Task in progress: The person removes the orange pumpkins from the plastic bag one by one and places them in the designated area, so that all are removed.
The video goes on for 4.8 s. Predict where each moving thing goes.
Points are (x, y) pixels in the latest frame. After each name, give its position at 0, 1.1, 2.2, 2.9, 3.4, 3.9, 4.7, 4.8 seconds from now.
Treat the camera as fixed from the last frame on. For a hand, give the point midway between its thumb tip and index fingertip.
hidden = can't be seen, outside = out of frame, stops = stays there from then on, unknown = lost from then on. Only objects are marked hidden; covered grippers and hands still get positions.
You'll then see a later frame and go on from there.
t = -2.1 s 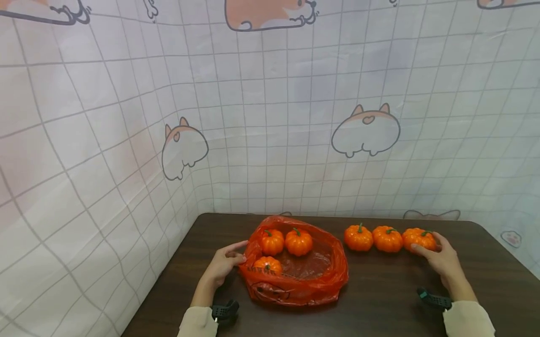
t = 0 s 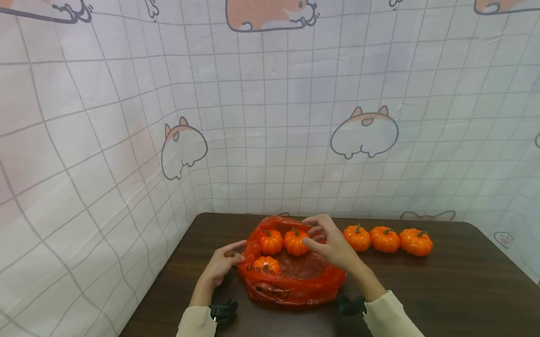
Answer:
small orange pumpkin: (266, 268) (266, 268) (266, 268) (271, 261) (278, 253) (284, 247) (300, 237) (304, 235)
right hand: (300, 229) (270, 254) (272, 262) (275, 257) (282, 248) (288, 243) (304, 233) (308, 231)

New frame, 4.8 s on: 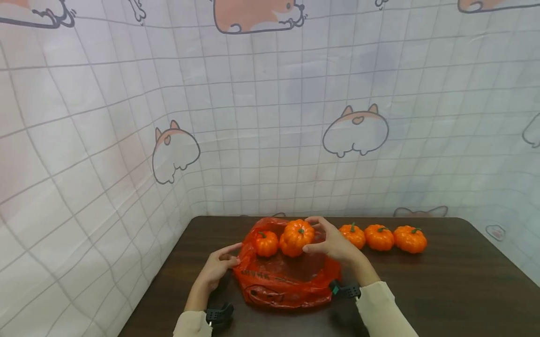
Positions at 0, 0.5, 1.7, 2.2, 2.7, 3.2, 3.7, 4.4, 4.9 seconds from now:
small orange pumpkin: (299, 235) (312, 232) (338, 246) (349, 248) (355, 249) (357, 256) (364, 259) (373, 258) (374, 257)
right hand: (302, 231) (315, 228) (340, 241) (351, 242) (356, 244) (358, 251) (364, 254) (373, 254) (375, 254)

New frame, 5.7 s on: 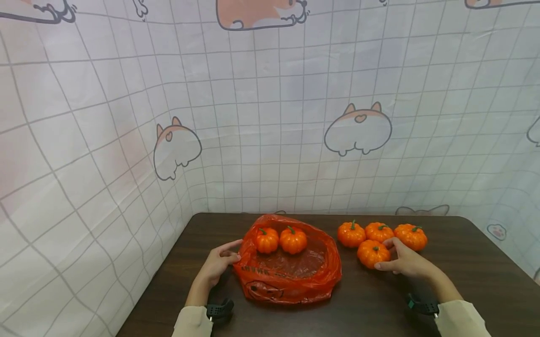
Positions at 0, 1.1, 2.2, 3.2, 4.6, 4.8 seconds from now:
right hand: (375, 251) (377, 250) (325, 248) (293, 239) stops

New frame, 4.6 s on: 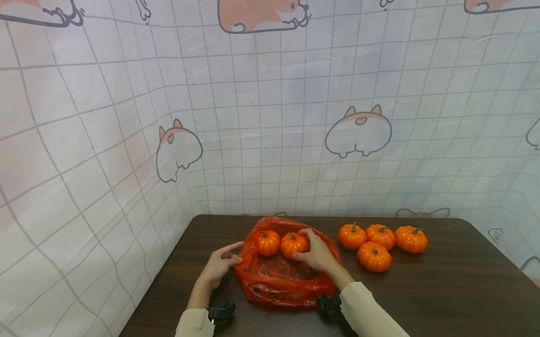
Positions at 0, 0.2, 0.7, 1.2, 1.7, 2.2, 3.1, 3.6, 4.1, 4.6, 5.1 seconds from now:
small orange pumpkin: (294, 246) (295, 247) (297, 250) (307, 256) (319, 257) (325, 257) (348, 240) (367, 237) (383, 236) (397, 241) (406, 249)
right hand: (294, 240) (295, 241) (297, 245) (308, 251) (320, 253) (326, 252) (350, 236) (368, 233) (384, 232) (396, 236) (407, 244)

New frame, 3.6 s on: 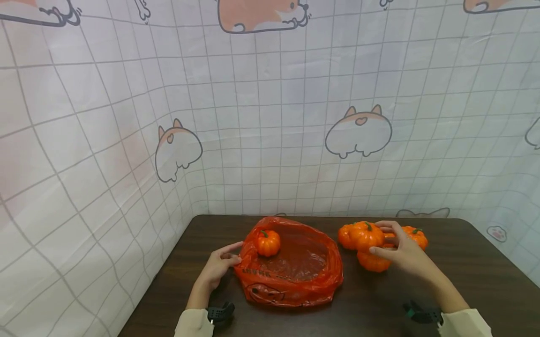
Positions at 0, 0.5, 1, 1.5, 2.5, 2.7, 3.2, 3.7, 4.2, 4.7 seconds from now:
small orange pumpkin: (367, 237) (383, 236) (396, 241) (406, 249) (408, 259) stops
right hand: (368, 233) (384, 232) (396, 236) (407, 243) (409, 252) (408, 252) (408, 253) (409, 252) (409, 252) (410, 244)

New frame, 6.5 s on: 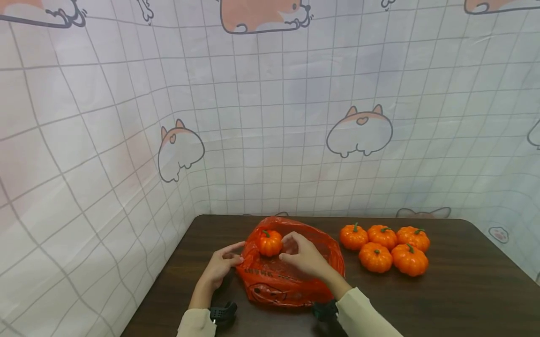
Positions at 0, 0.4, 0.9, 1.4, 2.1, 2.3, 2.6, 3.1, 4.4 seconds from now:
small orange pumpkin: (270, 243) (270, 243) (270, 243) (271, 244) (272, 246) (273, 247) (274, 250) (281, 250) (304, 254)
right hand: (280, 246) (278, 242) (274, 239) (272, 241) (274, 240) (273, 241) (275, 245) (281, 245) (304, 250)

